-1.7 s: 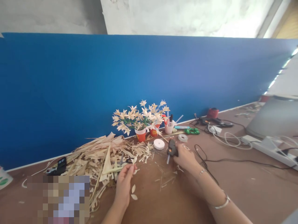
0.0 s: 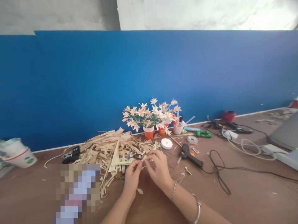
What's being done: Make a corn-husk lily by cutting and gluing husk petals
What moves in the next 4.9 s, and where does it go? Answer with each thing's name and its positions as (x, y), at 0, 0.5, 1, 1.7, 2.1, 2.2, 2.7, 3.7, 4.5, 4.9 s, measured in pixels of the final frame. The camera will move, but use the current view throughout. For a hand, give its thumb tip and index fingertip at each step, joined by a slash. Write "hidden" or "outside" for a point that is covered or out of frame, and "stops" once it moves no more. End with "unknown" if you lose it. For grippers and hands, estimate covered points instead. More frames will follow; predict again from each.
right hand: (148, 161)/(147, 161) (149, 161)/(147, 161) (151, 157)/(148, 155) (149, 158)/(148, 161) (147, 160)/(147, 164) stops

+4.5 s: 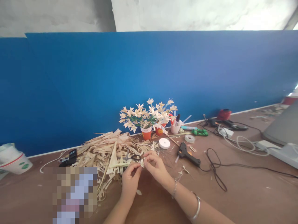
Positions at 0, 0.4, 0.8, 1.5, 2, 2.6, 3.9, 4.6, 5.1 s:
black hot glue gun: (186, 153) (186, 153) (186, 153) (186, 153) (186, 153) (186, 153) (183, 147) (153, 157) (155, 155)
small corn-husk lily: (142, 163) (142, 163) (142, 164) (142, 164) (142, 162) (142, 162) (138, 159) (144, 162) (146, 163)
right hand: (144, 161)/(145, 165) (144, 161)/(145, 165) (148, 167)/(140, 164) (148, 167)/(143, 166) (148, 165)/(143, 157) (145, 161)/(145, 166) (188, 153)/(187, 146) (149, 163)/(150, 161) (150, 164)/(150, 162)

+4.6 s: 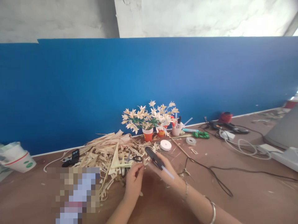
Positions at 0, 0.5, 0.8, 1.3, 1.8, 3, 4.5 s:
black hot glue gun: (155, 158) (157, 156) (158, 156) (155, 167) (151, 171) stops
small corn-husk lily: (145, 163) (148, 165) (149, 164) (140, 163) (139, 163) (139, 160) (139, 160)
left hand: (143, 167)/(146, 167) (144, 169)/(144, 167) (144, 169)/(146, 169) (138, 164)/(139, 166) stops
right hand: (151, 165)/(152, 162) (152, 166)/(152, 163) (151, 164)/(152, 161) (153, 169)/(156, 172) (154, 173)/(156, 174) stops

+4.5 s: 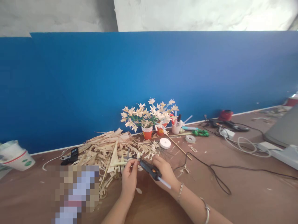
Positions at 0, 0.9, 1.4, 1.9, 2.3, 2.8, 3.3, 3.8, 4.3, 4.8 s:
black hot glue gun: (151, 169) (151, 169) (155, 164) (181, 151) (182, 152) (185, 154) stops
cut corn-husk petal: hidden hidden (141, 169) (141, 169) (141, 169) (141, 165) (142, 161) (141, 159) stops
right hand: (153, 171)/(154, 172) (154, 171)/(154, 171) (157, 167)/(156, 166) (184, 160)/(184, 154) (185, 156)/(184, 151) (144, 170)/(139, 170) (141, 162)/(140, 161) (145, 160)/(144, 162) stops

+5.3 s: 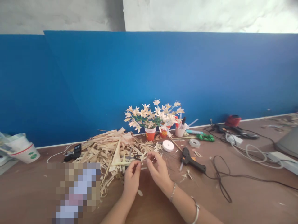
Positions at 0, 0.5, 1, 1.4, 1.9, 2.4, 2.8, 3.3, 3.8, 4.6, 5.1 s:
right hand: (149, 160)/(147, 156) (148, 162)/(145, 162) (147, 164)/(143, 165) (146, 164)/(143, 166) (146, 164)/(143, 166) (145, 167)/(142, 168) (145, 167)/(142, 169) (145, 167)/(142, 169) (146, 162)/(146, 167) (147, 161)/(150, 169) (147, 168)/(144, 166)

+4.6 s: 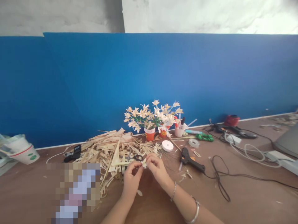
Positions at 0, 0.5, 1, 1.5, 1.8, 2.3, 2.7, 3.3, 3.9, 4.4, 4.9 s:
small corn-husk lily: (144, 164) (142, 163) (141, 162) (142, 163) (141, 164) (147, 169) (149, 172) (151, 175) (143, 165) stops
left hand: (142, 166)/(142, 166) (140, 165)/(140, 167) (139, 166)/(140, 168) (140, 166)/(140, 167) (140, 166)/(140, 167) (146, 169)/(146, 170) (149, 172)/(148, 174) (152, 174)/(149, 178) (142, 166)/(142, 169) (144, 167)/(143, 170) (146, 167)/(146, 169)
right hand: (147, 162)/(149, 169) (147, 168)/(144, 166) (145, 169)/(142, 169) (146, 161)/(147, 166) (144, 164)/(146, 168) (147, 163)/(147, 166) (148, 165)/(148, 166) (146, 170)/(147, 171) (145, 166)/(148, 170) (147, 167)/(146, 169) (148, 164)/(146, 166)

